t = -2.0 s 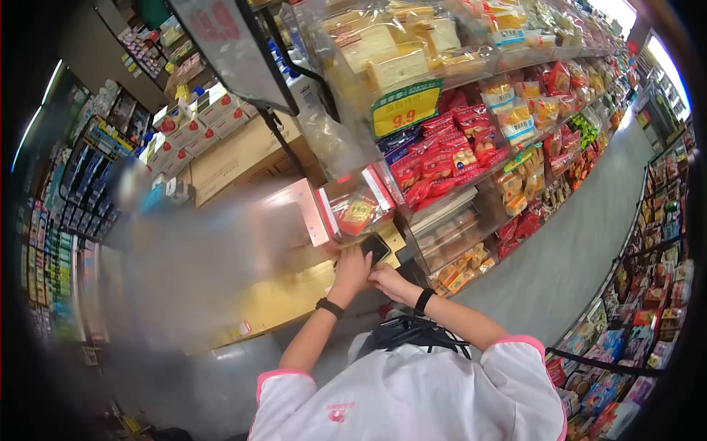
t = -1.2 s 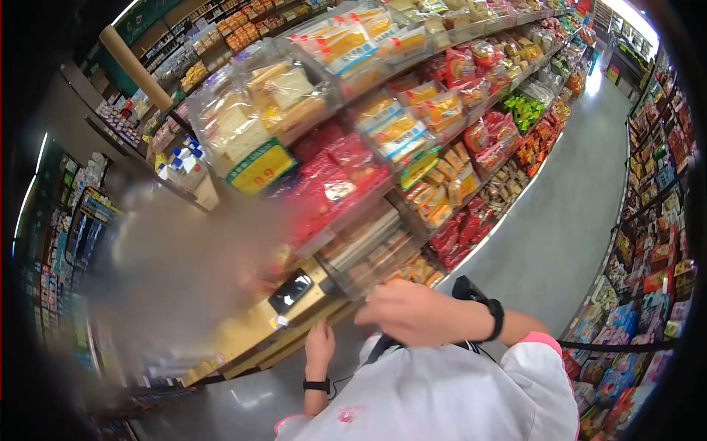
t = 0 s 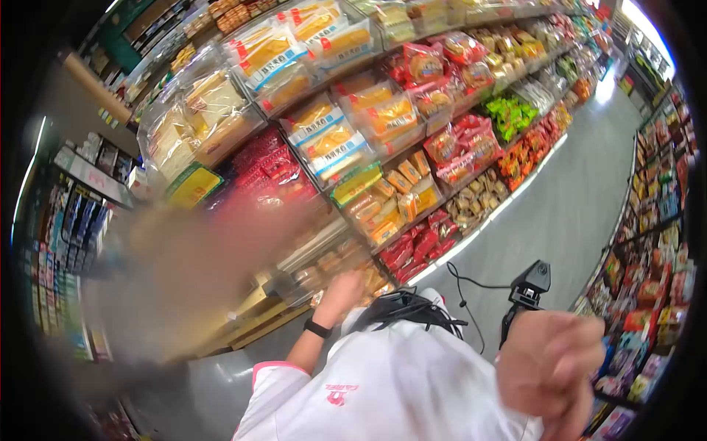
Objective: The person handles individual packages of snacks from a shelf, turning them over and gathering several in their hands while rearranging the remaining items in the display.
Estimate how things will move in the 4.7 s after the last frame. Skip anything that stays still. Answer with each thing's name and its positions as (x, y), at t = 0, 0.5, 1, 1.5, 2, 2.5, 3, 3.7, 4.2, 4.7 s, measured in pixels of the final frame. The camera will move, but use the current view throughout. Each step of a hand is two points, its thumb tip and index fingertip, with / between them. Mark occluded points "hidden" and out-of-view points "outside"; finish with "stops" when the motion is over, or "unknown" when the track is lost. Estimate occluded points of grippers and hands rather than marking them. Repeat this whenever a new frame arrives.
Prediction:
small orange wrapped cake: hidden (373, 227) (377, 245) (358, 263) (324, 267) (298, 284) (303, 297) (302, 290) (320, 235) hidden
small orange wrapped cake: hidden (424, 186) (423, 186) (420, 191) (331, 253) (299, 269) (300, 281) (308, 288) (323, 228) hidden
left hand: (363, 283)/(360, 275) (382, 242)/(379, 224) (382, 249)/(370, 248) (368, 271)/(350, 265) (339, 274)/(318, 258) (317, 288)/(300, 277) (315, 304)/(303, 293) (315, 302)/(308, 283) (319, 282)/(318, 273) (314, 304)/(317, 299)
right hand: (534, 411)/(559, 427) (431, 202)/(420, 195) (422, 207)/(415, 197) (420, 214)/(413, 201) (346, 272)/(341, 249) (316, 281)/(307, 267) (314, 288)/(305, 272) (317, 302)/(304, 280) (330, 232)/(324, 228) (328, 221)/(325, 216)

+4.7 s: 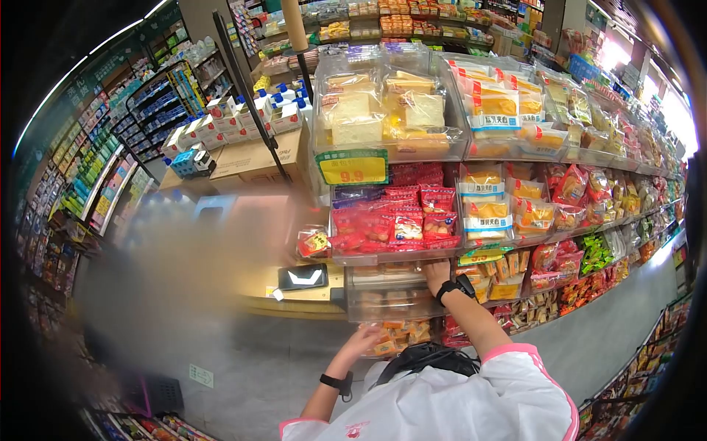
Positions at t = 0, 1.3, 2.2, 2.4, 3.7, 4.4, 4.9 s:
small orange wrapped cake: hidden hidden hidden hidden (519, 261) (524, 282) (550, 281)
small orange wrapped cake: hidden hidden hidden hidden (493, 268) (508, 299) (541, 300)
small orange wrapped cake: hidden hidden hidden hidden hidden (496, 277) (526, 282)
left hand: (380, 334)/(380, 329) (399, 282)/(398, 277) (482, 295)/(477, 277) (494, 286)/(488, 259) (505, 267)/(487, 263) (507, 301)/(499, 289) (535, 310)/(531, 292)
right hand: (427, 267)/(426, 260) (501, 324)/(505, 315) (519, 290)/(531, 272) (514, 278)/(527, 259) (514, 276)/(519, 265) (534, 281)/(526, 285) (562, 281)/(545, 280)

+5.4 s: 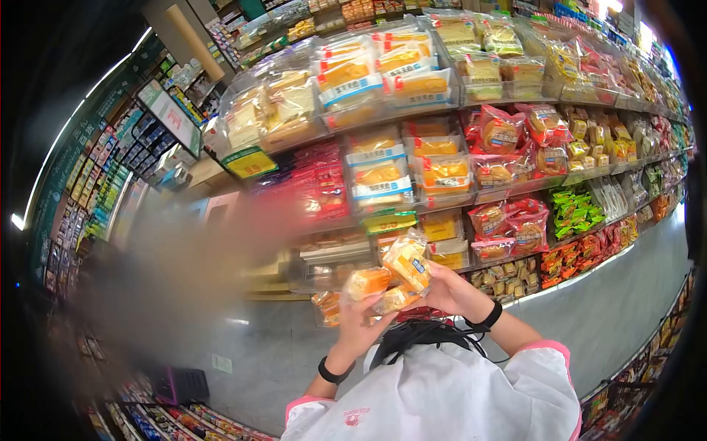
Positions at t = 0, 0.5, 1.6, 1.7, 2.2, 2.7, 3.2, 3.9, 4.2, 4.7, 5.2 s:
small orange wrapped cake: (407, 262) (332, 294) (246, 339) (246, 338) (246, 349) (257, 371) (254, 377) (258, 383) (271, 313) (318, 241) (330, 217)
small orange wrapped cake: (398, 299) (316, 323) (257, 344) (253, 344) (250, 343) (266, 350) (258, 357) (260, 369) (253, 361) hidden hidden
small orange wrapped cake: (368, 282) (278, 325) (252, 347) (248, 347) (246, 345) (260, 350) (254, 356) (256, 370) (247, 365) hidden hidden
left hand: (389, 312)/(372, 294) (266, 324)/(286, 310) (264, 358)/(254, 333) (261, 357)/(249, 330) (256, 354)/(252, 331) (263, 365)/(269, 336) (265, 369)/(258, 336) (269, 380)/(259, 359) (255, 373)/(243, 356) (252, 402)/(246, 400) (267, 404)/(263, 405)
right hand: (430, 268)/(401, 261) (351, 311)/(335, 288) (255, 350)/(248, 330) (255, 350)/(249, 329) (253, 350)/(248, 337) (251, 354)/(255, 358) (249, 360)/(251, 365) (252, 367)/(259, 373) (283, 312)/(284, 314) (316, 236)/(317, 237) (330, 214)/(328, 207)

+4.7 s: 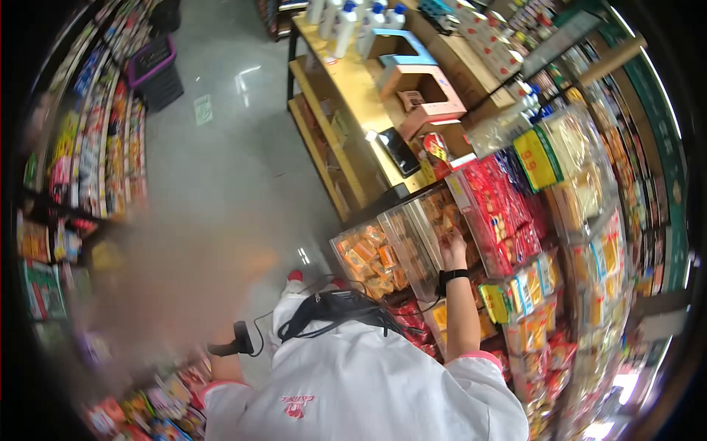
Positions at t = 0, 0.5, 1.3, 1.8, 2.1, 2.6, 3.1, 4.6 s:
small orange wrapped cake: (447, 227) (450, 210) hidden hidden hidden hidden hidden hidden
small orange wrapped cake: hidden hidden (301, 255) (401, 207) (431, 206) (434, 201) (438, 204) hidden
small orange wrapped cake: hidden hidden hidden (306, 252) (280, 258) (284, 253) (295, 243) (299, 259)
left hand: (242, 268)/(228, 243) (259, 292)/(240, 272) (297, 277)/(281, 244) (321, 265)/(309, 240) (292, 264)/(277, 245) (295, 262)/(279, 244) (306, 255)/(293, 234) (304, 254)/(299, 243)
right hand: (452, 225)/(451, 225) (454, 210)/(459, 204) (380, 245)/(370, 216) (404, 220)/(411, 197) (436, 217)/(440, 200) (437, 207)/(445, 190) (435, 216)/(444, 199) (452, 244)/(458, 250)

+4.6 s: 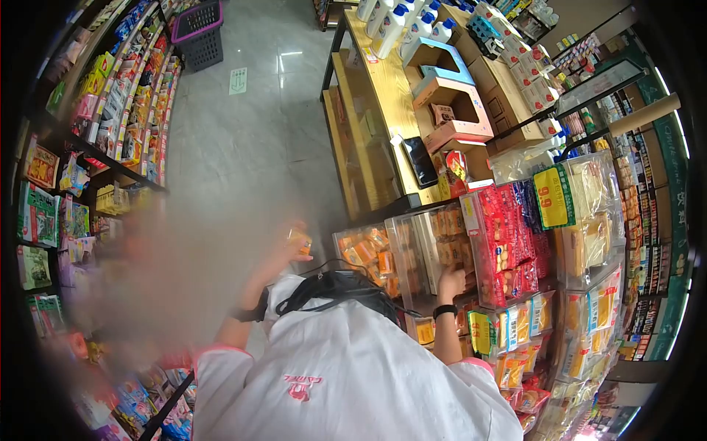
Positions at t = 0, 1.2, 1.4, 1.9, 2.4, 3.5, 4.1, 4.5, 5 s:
small orange wrapped cake: (298, 241) (406, 241) (446, 252) (453, 259) hidden hidden hidden hidden hidden
left hand: (305, 238)/(303, 227) (373, 245)/(371, 234) (341, 255)/(340, 244) (335, 251)/(333, 242) (316, 249)/(315, 239) (327, 246)/(327, 242) (345, 248)/(354, 243) (355, 250)/(363, 244) (358, 247)/(366, 243)
right hand: (452, 264)/(457, 272) (407, 259)/(424, 238) (441, 264)/(453, 258) (454, 261)/(455, 262) (445, 262)/(451, 257) (320, 355)/(329, 356) (354, 311)/(359, 307) (366, 283)/(371, 272) (373, 283)/(377, 269)

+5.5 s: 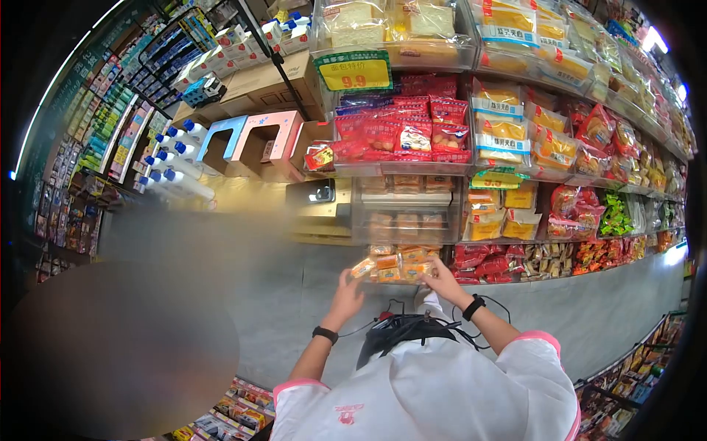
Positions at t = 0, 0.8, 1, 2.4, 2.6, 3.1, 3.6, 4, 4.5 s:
small orange wrapped cake: (418, 270) (446, 241) (444, 238) (447, 178) (447, 180) (434, 185) hidden hidden hidden
small orange wrapped cake: (362, 268) (322, 310) (312, 313) (281, 346) (279, 341) (288, 322) (365, 284) (415, 246) (441, 213)
left hand: (361, 293)/(361, 276) (329, 334)/(323, 323) (323, 337)/(316, 328) (296, 359)/(291, 351) (295, 357)/(290, 348) (300, 347)/(295, 336) (358, 324)/(352, 304) (384, 303)/(387, 283) (395, 271)/(399, 253)
right hand: (420, 277)/(423, 262) (459, 232)/(448, 227) (450, 232)/(443, 226) (443, 183)/(443, 184) (443, 183)/(443, 184) (431, 192)/(431, 184) (378, 301)/(374, 268) (418, 262)/(424, 238) (447, 207)/(436, 205)

